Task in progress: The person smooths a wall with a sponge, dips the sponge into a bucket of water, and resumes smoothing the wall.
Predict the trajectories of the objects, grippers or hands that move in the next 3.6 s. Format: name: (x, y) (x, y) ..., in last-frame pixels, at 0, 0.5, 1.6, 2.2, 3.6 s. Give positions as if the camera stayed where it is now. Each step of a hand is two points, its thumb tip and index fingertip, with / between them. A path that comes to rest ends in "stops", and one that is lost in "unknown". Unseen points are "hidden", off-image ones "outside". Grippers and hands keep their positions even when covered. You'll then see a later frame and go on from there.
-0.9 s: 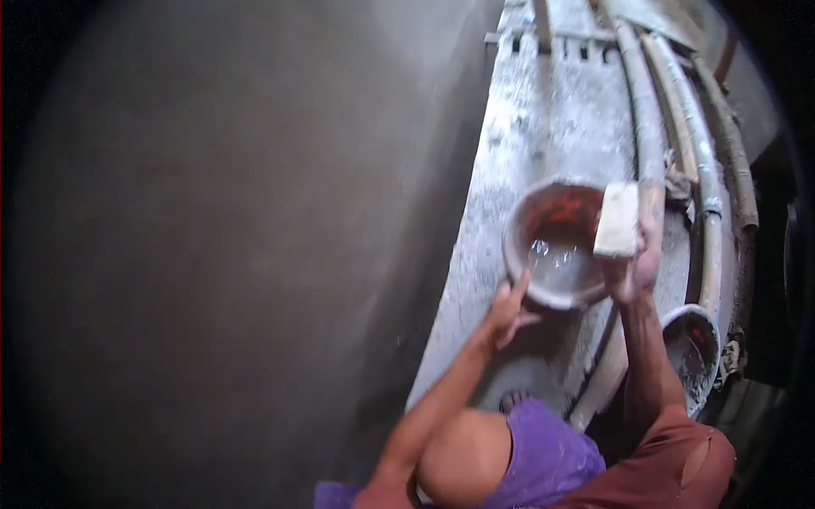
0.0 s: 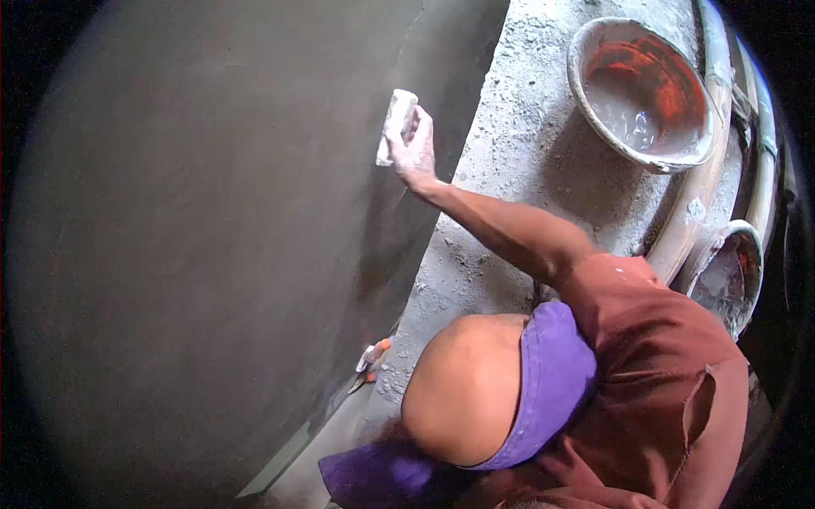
white sponge block: (396, 126) (389, 122) (332, 190) (383, 130) (392, 127)
left hand: (380, 407)/(390, 402) (382, 401)/(395, 398) (318, 435)/(331, 416) (326, 437)/(339, 426) (322, 431)/(337, 421)
right hand: (386, 127)/(415, 108) (380, 125)/(412, 105) (329, 207)/(353, 168) (375, 130)/(406, 108) (386, 129)/(410, 104)

